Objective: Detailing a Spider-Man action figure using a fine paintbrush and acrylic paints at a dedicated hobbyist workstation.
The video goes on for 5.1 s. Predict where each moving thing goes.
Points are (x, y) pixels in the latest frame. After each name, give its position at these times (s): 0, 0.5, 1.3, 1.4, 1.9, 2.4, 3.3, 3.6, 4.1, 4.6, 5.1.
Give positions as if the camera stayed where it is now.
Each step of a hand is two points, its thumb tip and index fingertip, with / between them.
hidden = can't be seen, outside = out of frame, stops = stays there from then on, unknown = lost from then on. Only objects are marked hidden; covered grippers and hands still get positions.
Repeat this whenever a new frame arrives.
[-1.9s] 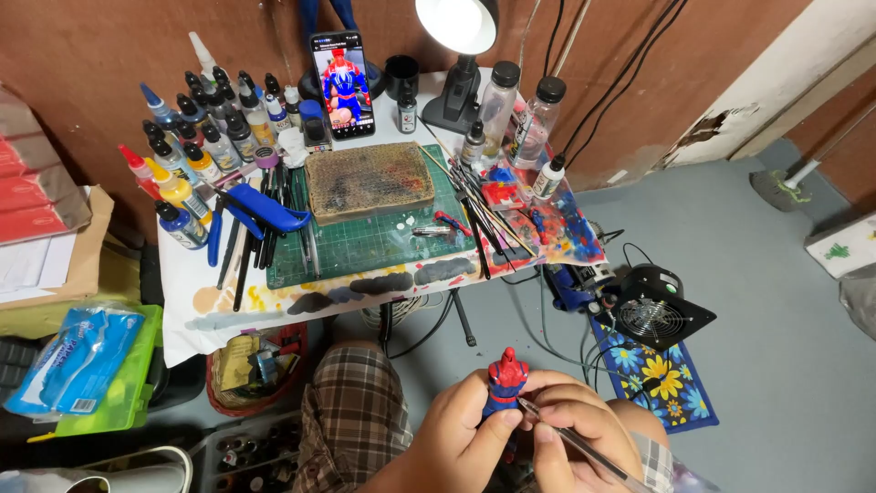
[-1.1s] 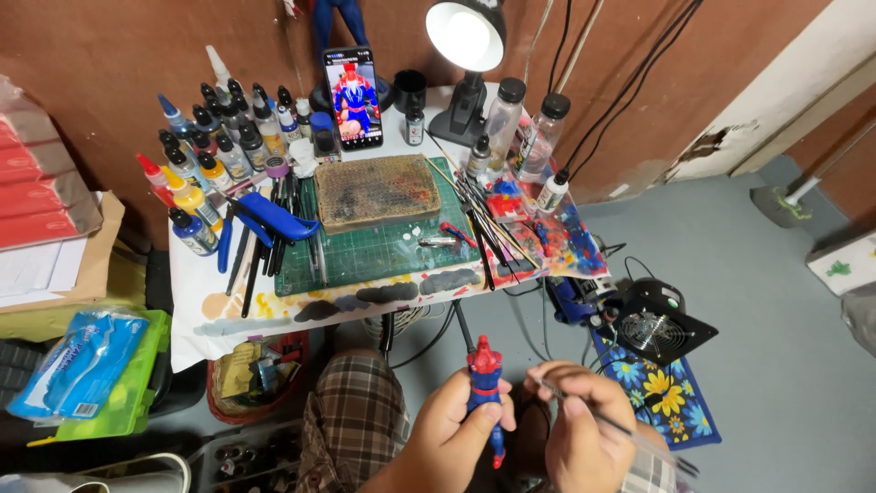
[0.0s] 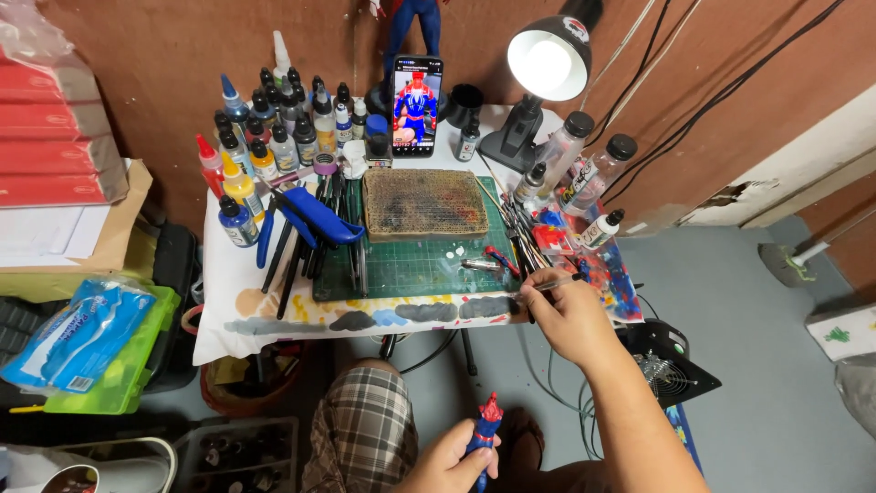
small red and blue Spider-Man figure: (483, 435) (514, 435) (549, 464) stops
fine paintbrush with clear handle: (553, 282) outside outside outside outside stops
left hand: (484, 449)/(496, 450) (526, 448)/(538, 466) (556, 485)/(576, 464) (558, 485)/(579, 460) (561, 482)/(590, 449) (561, 482)/(590, 449) (561, 481)/(592, 448) (560, 480)/(584, 451) stops
right hand: (525, 289)/(518, 317) (597, 478)/(596, 464) outside outside outside/(606, 491) outside/(603, 488) outside/(599, 488) outside stops

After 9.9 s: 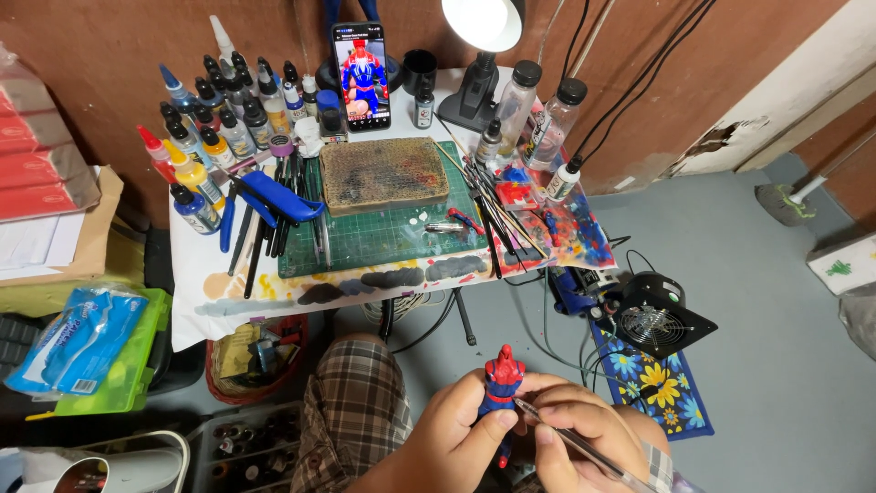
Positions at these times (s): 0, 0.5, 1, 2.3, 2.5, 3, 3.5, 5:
small red and blue Spider-Man figure: (500, 397) (499, 396) (499, 395) (428, 381) (427, 378) (461, 379) (490, 393) (493, 390)
fine paintbrush with clear handle: (583, 448) (583, 449) (585, 443) (470, 239) (478, 244) (555, 402) (598, 443) (577, 425)
left hand: (506, 412)/(532, 388) (506, 413)/(532, 386) (504, 413)/(533, 383) (433, 390)/(447, 391) (434, 386)/(448, 384) (470, 390)/(489, 387) (498, 408)/(514, 392) (499, 402)/(519, 403)
right hand: (543, 423)/(540, 415) (543, 425)/(538, 420) (545, 423)/(545, 407) (448, 250)/(472, 268) (460, 247)/(461, 256) (519, 379)/(527, 359) (545, 474)/(563, 459) (587, 439)/(576, 400)

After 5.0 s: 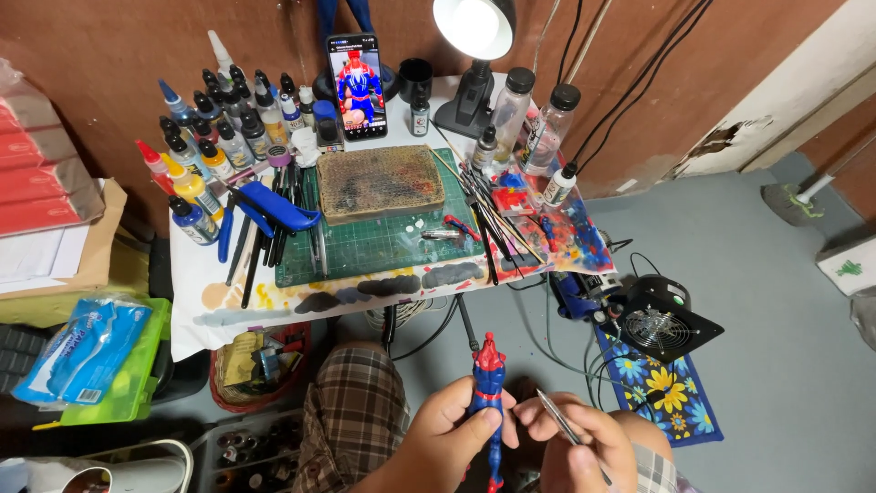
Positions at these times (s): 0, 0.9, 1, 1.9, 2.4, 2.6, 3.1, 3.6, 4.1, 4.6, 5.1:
small red and blue Spider-Man figure: (487, 398) (495, 417) stops
fine paintbrush with clear handle: (571, 434) (577, 464) stops
left hand: (493, 410)/(514, 411) (495, 436)/(498, 452) (495, 435)/(487, 452) stops
right hand: (581, 448)/(570, 408) (546, 443)/(540, 437) (544, 440)/(539, 436) (544, 440)/(540, 426) stops

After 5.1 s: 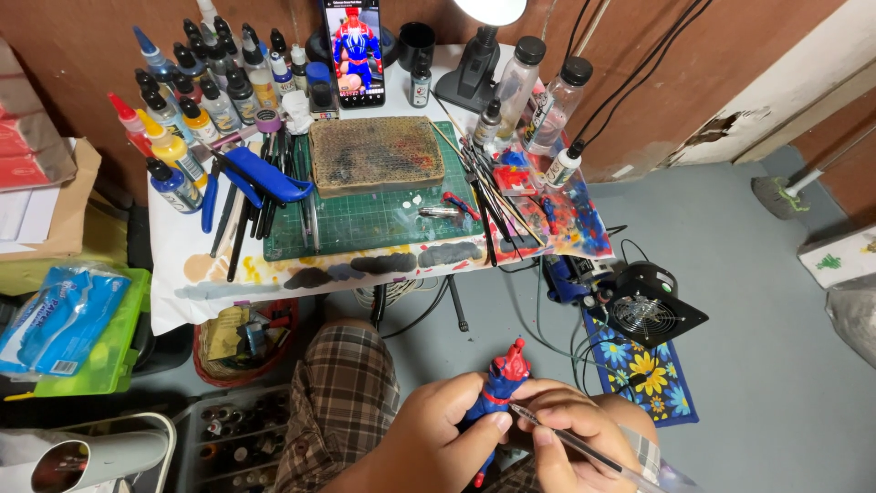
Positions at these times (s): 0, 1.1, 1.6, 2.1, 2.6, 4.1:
left hand: (496, 417)/(483, 434) (501, 413)/(523, 386) (499, 411)/(518, 395) (498, 410)/(521, 393) (500, 411)/(515, 398) (499, 411)/(512, 404)
right hand: (545, 429)/(542, 413) (544, 434)/(545, 434) (538, 431)/(540, 430) stops

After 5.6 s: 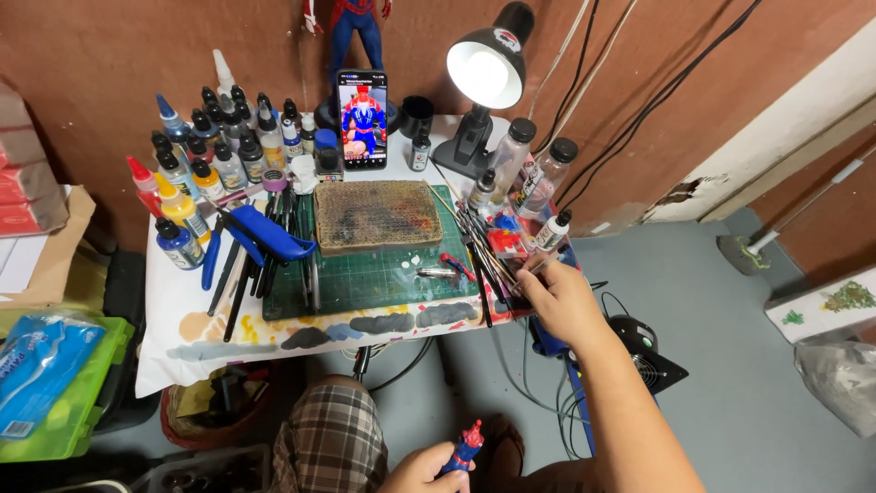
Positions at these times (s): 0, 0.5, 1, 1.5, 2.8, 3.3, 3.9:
small red and blue Spider-Man figure: (461, 459) (462, 457) (462, 457) (459, 458) (527, 469) (530, 466) (533, 466)
fine paintbrush with clear handle: (543, 264) (543, 264) (546, 263) (546, 269) outside outside outside
left hand: (459, 473)/(472, 467) (459, 471)/(466, 484) (460, 472)/(465, 485) (459, 470)/(465, 485) (526, 488)/(548, 449) (530, 492)/(550, 459) (533, 490)/(555, 457)
right hand: (524, 274)/(528, 286) (524, 271)/(524, 284) (527, 272)/(523, 283) (529, 274)/(528, 286) outside outside outside

